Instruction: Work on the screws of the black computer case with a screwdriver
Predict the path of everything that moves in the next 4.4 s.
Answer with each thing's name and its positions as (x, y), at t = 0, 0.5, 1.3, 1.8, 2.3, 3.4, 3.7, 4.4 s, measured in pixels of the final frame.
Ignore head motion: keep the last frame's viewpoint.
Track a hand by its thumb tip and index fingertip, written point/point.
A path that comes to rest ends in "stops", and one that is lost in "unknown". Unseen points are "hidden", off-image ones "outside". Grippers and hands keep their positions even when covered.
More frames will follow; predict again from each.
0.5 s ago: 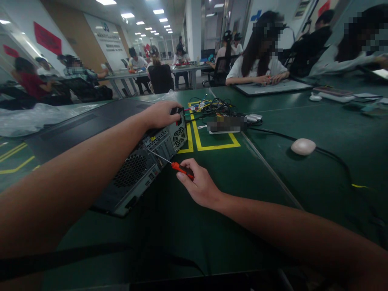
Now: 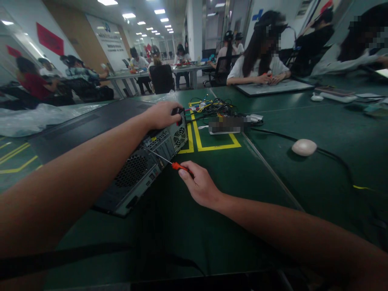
left hand: (179, 117)/(182, 109) (172, 111)/(171, 110) (164, 110)/(167, 109) stops

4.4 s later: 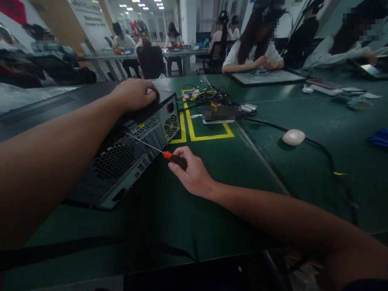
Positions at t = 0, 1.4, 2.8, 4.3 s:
left hand: (154, 94)/(155, 93) (155, 94)/(154, 93) (154, 94)/(154, 93) (169, 89)/(170, 91)

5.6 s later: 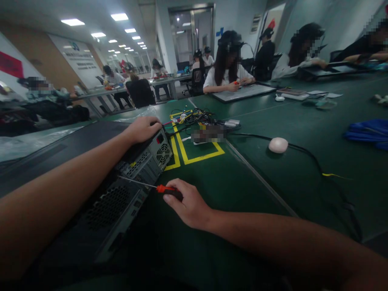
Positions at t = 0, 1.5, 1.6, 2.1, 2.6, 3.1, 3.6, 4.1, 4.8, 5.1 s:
right hand: (165, 197)/(166, 193) (167, 189)/(165, 184) (167, 188)/(165, 184) (166, 202)/(169, 190) (167, 193)/(169, 190) (167, 193)/(169, 190) (167, 189)/(165, 192) (166, 195)/(169, 189) stops

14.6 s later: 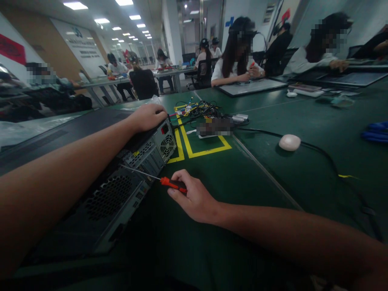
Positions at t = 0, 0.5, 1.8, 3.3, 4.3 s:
right hand: (168, 191)/(172, 185) (169, 188)/(170, 185) (172, 184)/(172, 184) (173, 184)/(173, 186) (170, 187)/(170, 182)

